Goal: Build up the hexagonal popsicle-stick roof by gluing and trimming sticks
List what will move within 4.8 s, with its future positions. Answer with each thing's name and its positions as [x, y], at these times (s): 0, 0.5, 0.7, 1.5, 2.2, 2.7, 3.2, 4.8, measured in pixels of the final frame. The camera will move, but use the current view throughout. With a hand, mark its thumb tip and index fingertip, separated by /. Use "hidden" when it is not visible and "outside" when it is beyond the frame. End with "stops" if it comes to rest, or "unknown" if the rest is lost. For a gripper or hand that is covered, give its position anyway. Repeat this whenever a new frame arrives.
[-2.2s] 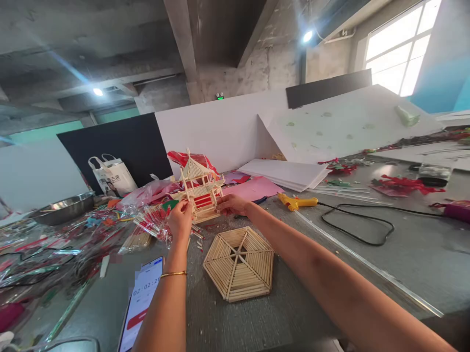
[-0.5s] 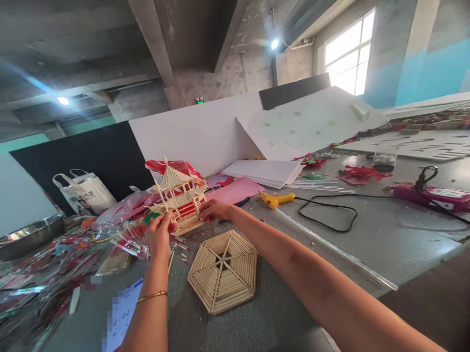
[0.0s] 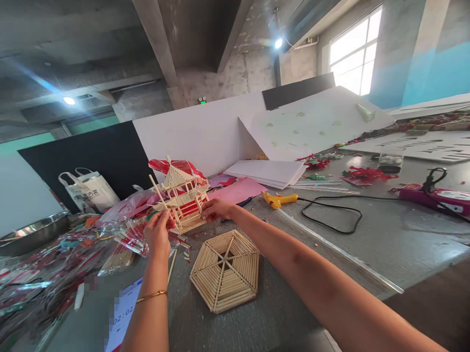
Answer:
wooden stick pavilion model: [183, 196] [182, 196] [181, 197] [179, 205] stops
thin wooden stick: [162, 200] [158, 201] [159, 203] [185, 211] [208, 216] [215, 224] [216, 223] [205, 222]
blue-handled cutters: [245, 202] [245, 202] [245, 202] [245, 202] hidden hidden hidden [237, 215]
left hand: [169, 210]/[170, 210] [166, 211]/[166, 210] [167, 211]/[167, 210] [185, 209]/[187, 208] [210, 227]/[210, 227] [216, 231]/[215, 230] [218, 231]/[216, 231] [208, 227]/[207, 226]
right hand: [202, 217]/[202, 215] [204, 214]/[204, 213] [204, 215]/[205, 214] [212, 220]/[214, 216] [205, 206]/[209, 215] [210, 209]/[214, 218] [210, 210]/[214, 218] [242, 223]/[244, 214]

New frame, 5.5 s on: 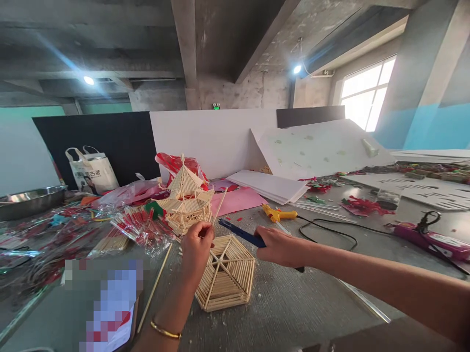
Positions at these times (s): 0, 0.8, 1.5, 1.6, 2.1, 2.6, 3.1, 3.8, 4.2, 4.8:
thin wooden stick: [215, 218] [215, 220] [216, 221] [216, 221] [215, 221] [215, 223] [216, 223] [217, 227] [219, 227] [218, 215]
blue-handled cutters: [251, 238] [246, 240] [247, 240] [247, 241] [246, 240] [245, 241] [245, 241] [246, 242] [246, 243] [246, 225]
right hand: [261, 252]/[260, 247] [255, 254]/[256, 249] [257, 254]/[258, 250] [256, 253]/[258, 250] [257, 253]/[256, 249] [256, 253]/[257, 250] [256, 254]/[257, 251] [258, 256]/[258, 255] [258, 258]/[258, 256] [256, 238]/[254, 237]

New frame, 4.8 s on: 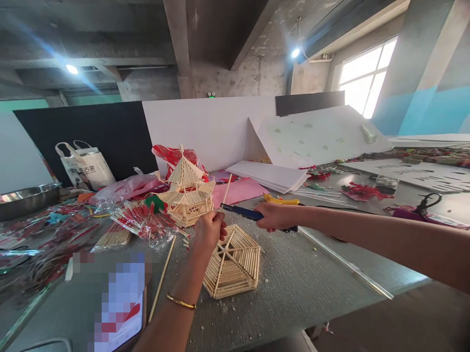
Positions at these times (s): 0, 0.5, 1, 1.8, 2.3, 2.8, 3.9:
thin wooden stick: [222, 206] [222, 206] [220, 206] [216, 204] [217, 209] [220, 220] [223, 210]
blue-handled cutters: [252, 215] [251, 215] [249, 215] [241, 210] [240, 214] [247, 224] [241, 218]
left hand: [222, 214]/[225, 224] [220, 216]/[222, 221] [217, 214]/[221, 222] [213, 213]/[218, 218] [217, 217]/[221, 223] [213, 195]/[217, 209] [217, 221]/[216, 221]
right hand: [262, 227]/[260, 227] [261, 230]/[261, 229] [258, 228]/[260, 229] [243, 223]/[250, 223] [239, 226]/[249, 226] [247, 239]/[268, 239] [238, 230]/[249, 227]

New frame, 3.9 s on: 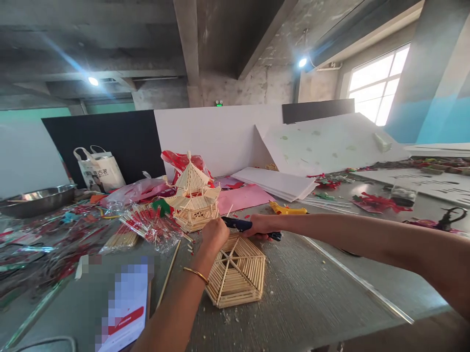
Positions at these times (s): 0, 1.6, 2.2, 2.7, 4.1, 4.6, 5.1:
thin wooden stick: [227, 216] [186, 231] hidden hidden hidden hidden hidden
left hand: [221, 227]/[220, 227] [189, 222]/[188, 227] unknown

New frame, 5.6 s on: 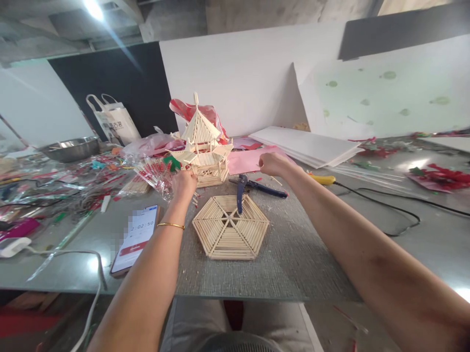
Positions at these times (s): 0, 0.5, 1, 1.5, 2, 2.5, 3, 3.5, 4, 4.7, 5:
short cut wooden stick piece: [276, 181] [276, 181] [276, 181] [269, 180] [252, 167] [237, 176] stops
left hand: [195, 175]/[195, 179] [196, 175]/[195, 180] [194, 177]/[194, 179] [194, 176]/[196, 180] [231, 180]/[231, 184] [235, 179]/[233, 182] stops
right hand: [263, 172]/[260, 168] [265, 174]/[261, 170] [266, 176]/[262, 173] [260, 172]/[258, 170] [241, 157]/[244, 159] [227, 170]/[229, 170] [224, 173]/[228, 172] [226, 173]/[229, 172] [225, 170]/[230, 168] stops

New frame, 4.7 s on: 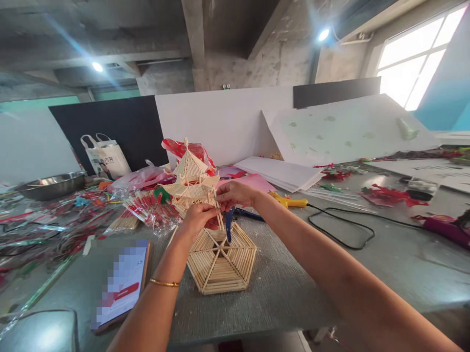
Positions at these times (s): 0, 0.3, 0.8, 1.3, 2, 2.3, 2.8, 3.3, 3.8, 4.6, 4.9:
thin wooden stick: [219, 216] [219, 216] [219, 216] [219, 215] [222, 214] [222, 215] [222, 215] [222, 217] [221, 214] [220, 200] [214, 199]
left hand: [224, 210]/[222, 214] [223, 210]/[222, 213] [222, 210]/[224, 213] [224, 210]/[224, 213] [227, 211]/[225, 214] [227, 211]/[225, 214] [226, 208]/[225, 213] [226, 209]/[225, 214] [225, 208]/[225, 211] [217, 206]/[221, 202] [221, 210]/[226, 205]

